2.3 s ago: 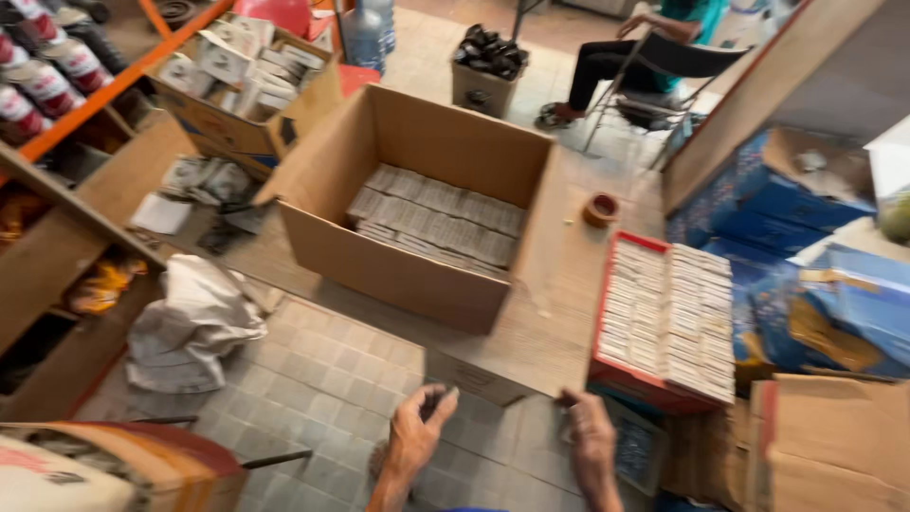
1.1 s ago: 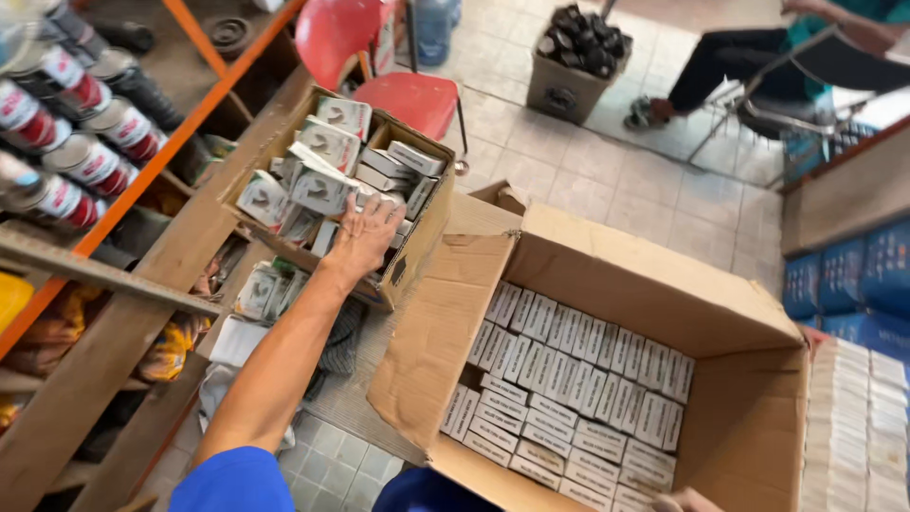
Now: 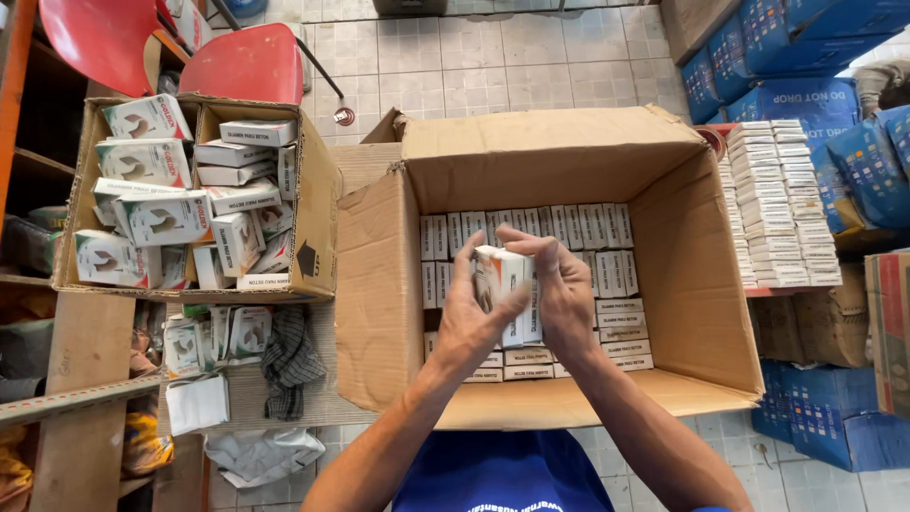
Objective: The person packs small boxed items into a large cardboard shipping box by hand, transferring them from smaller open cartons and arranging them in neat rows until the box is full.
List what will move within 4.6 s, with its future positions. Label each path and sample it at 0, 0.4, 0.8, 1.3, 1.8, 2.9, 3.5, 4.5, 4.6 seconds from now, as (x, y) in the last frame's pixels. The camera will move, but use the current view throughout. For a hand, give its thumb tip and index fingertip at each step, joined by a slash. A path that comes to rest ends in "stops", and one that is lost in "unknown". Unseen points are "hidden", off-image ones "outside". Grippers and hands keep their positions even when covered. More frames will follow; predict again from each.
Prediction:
small white product box: (512, 292) (489, 305) (461, 311) (430, 309) (413, 295) (488, 263) (429, 301) (522, 296) (516, 323)
small white product box: (486, 280) (466, 299) (447, 317) (412, 314) (394, 306) (402, 316) (415, 304) (496, 289) (496, 315)
left hand: (528, 299)/(483, 241) (474, 279)/(476, 265) (421, 295)/(452, 278) (403, 296)/(413, 255) (382, 298)/(380, 253) (381, 286)/(408, 255) (366, 267)/(412, 235) (522, 350)/(500, 256) (522, 367)/(513, 273)
right hand: (547, 238)/(504, 250) (491, 288)/(492, 257) (462, 289)/(457, 265) (407, 325)/(421, 245) (409, 298)/(412, 237) (461, 280)/(456, 224) (447, 271)/(437, 226) (502, 360)/(526, 251) (526, 360)/(504, 287)

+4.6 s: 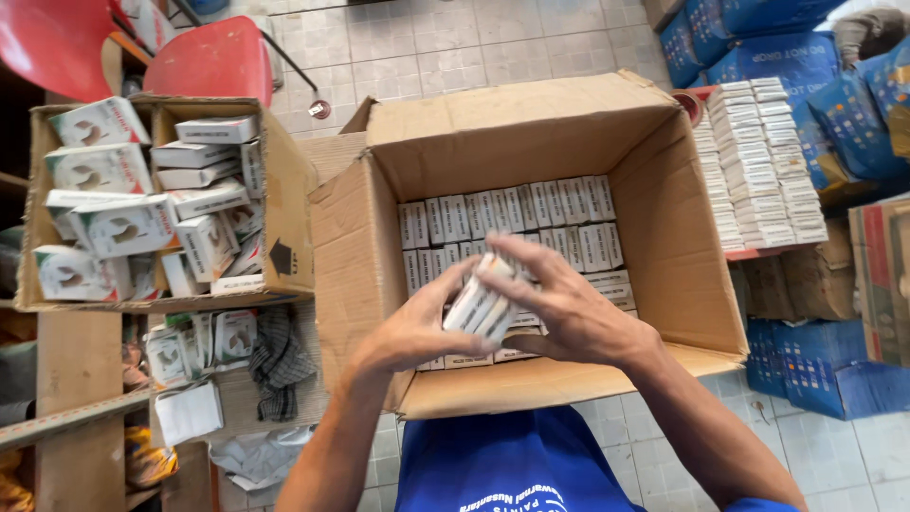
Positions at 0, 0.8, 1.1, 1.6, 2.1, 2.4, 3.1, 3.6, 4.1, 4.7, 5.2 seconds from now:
small white product box: (492, 304) (609, 175) (616, 171) (624, 176) (609, 182) (606, 177) (612, 185) stops
small white product box: (472, 297) (591, 180) (597, 175) (603, 175) (591, 180) (586, 178) (597, 187) stops
small white product box: (216, 129) (216, 129) (216, 129) (216, 129) (216, 129) (216, 129) (216, 129) (192, 101) (382, 272) (501, 251) (556, 244)
left hand: (500, 348)/(488, 254) (604, 183)/(590, 188) (609, 177)/(592, 188) (620, 169)/(596, 190) (622, 163)/(595, 190) (622, 174)/(587, 185) (403, 132)/(409, 130) (191, 110)/(180, 106) (328, 254)/(390, 214) (500, 249)/(500, 204) (553, 256)/(531, 208)
right hand: (507, 340)/(476, 268) (602, 207)/(608, 189) (606, 211)/(607, 194) (597, 233)/(609, 193) (587, 225)/(584, 218) (593, 209)/(590, 199) (597, 224)/(587, 224) (429, 284)/(437, 260) (395, 213)/(403, 209) (522, 244)/(535, 184) (600, 199)/(584, 204)

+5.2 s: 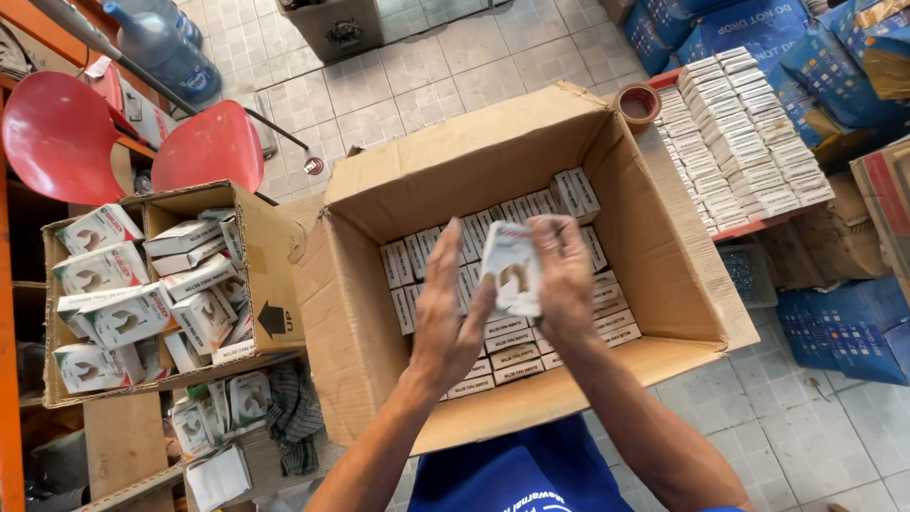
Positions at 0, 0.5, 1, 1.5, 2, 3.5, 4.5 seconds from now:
small white product box: (513, 269) (523, 284) (489, 246) (510, 228) (553, 199) stops
left hand: (496, 285)/(475, 241) (551, 315)/(535, 255) (462, 223)/(477, 209) (477, 200)/(487, 190) (566, 190)/(544, 204) (570, 182)/(555, 198) (156, 325)/(146, 300)
right hand: (545, 219)/(533, 225) (529, 242)/(501, 247) (516, 241)/(499, 228) (505, 252)/(529, 246) (551, 227)/(561, 230) (589, 185)/(586, 207) (403, 307)/(398, 265)

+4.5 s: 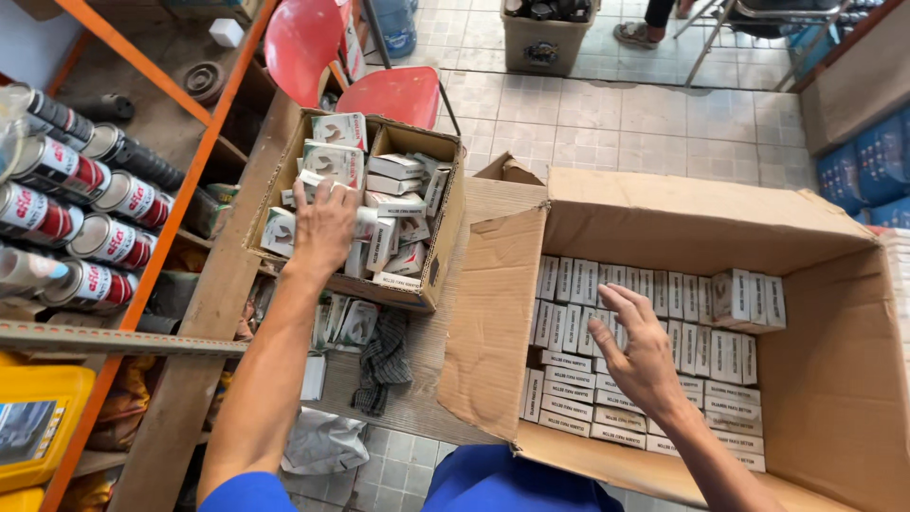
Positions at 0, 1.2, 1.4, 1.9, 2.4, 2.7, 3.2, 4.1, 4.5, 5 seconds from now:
small white product box: (338, 220) (691, 322) (711, 341) (707, 347) (696, 348) (695, 349) (684, 355) (709, 362) (706, 356) (785, 349)
left hand: (345, 224)/(351, 201) (661, 299)/(654, 270) (661, 312)/(661, 273) (642, 310)/(657, 273) (633, 306)/(648, 287) (637, 310)/(649, 293) (639, 316)/(642, 296) (668, 325)/(675, 307) (662, 312)/(676, 309) (781, 417)/(738, 319)
right hand: (592, 322)/(602, 283) (690, 376)/(713, 358) (707, 394)/(711, 391) (691, 410)/(700, 392) (706, 404)/(713, 382) (704, 408)/(713, 380) (698, 407)/(696, 391) (698, 406)/(723, 403) (701, 400)/(716, 393) (729, 381)/(771, 344)

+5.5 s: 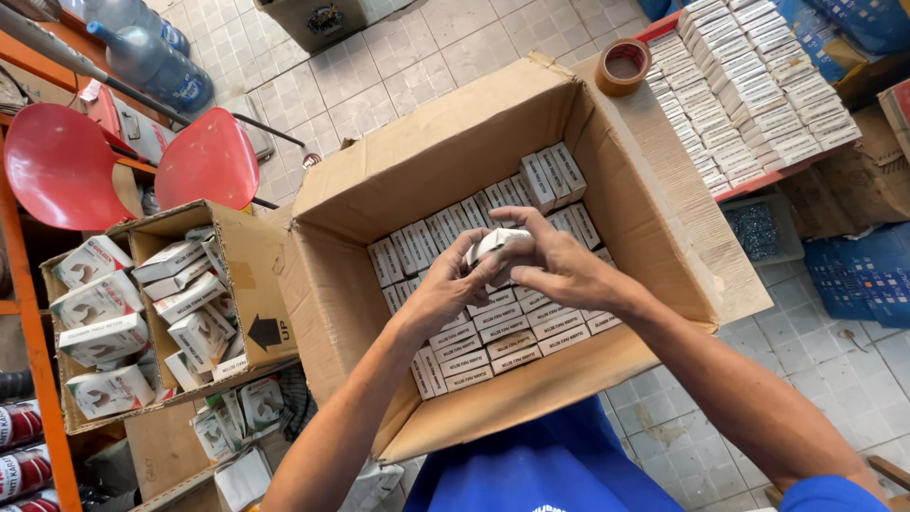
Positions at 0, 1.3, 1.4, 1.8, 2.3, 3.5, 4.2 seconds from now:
small white product box: (500, 249) (505, 212) (498, 220) (494, 224) (514, 202) (524, 185) (502, 206)
left hand: (499, 258)/(496, 238) (460, 210)/(461, 187) (456, 207)/(461, 189) (483, 212)/(467, 184) (513, 183)/(496, 181) (535, 180)/(518, 188) (489, 208)/(477, 203)
right hand: (522, 270)/(496, 211) (516, 253)/(504, 207) (511, 262)/(498, 217) (493, 266)/(492, 219) (508, 292)/(528, 274) (522, 246)/(532, 238) (501, 224)/(522, 203)

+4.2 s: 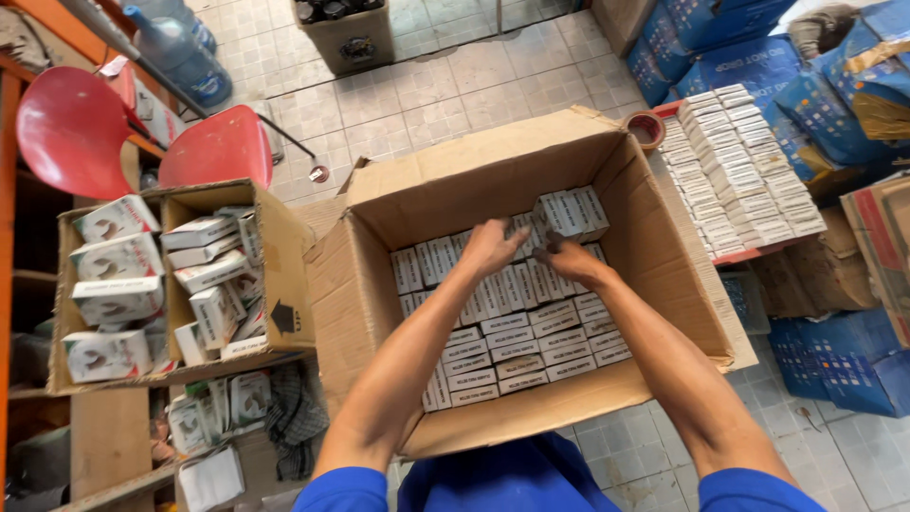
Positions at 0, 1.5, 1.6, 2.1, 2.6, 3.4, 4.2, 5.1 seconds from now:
small white product box: (535, 232) (549, 219) stops
small white product box: (118, 299) (265, 296) (379, 303) (437, 294) (472, 302) (519, 229) (541, 219) (547, 215)
left hand: (528, 229)/(511, 225) (266, 315)/(232, 293) (365, 326)/(340, 297) (382, 261)/(412, 234) (435, 258)/(480, 240) (538, 229)/(503, 236) (561, 208)/(537, 229) (577, 223)/(543, 228)
right hand: (529, 249)/(546, 234) (412, 326)/(414, 254) (393, 334)/(408, 237) (448, 338)/(440, 302) (476, 356)/(490, 290) (534, 358)/(519, 308) (552, 286)/(558, 282) (547, 274)/(550, 254)

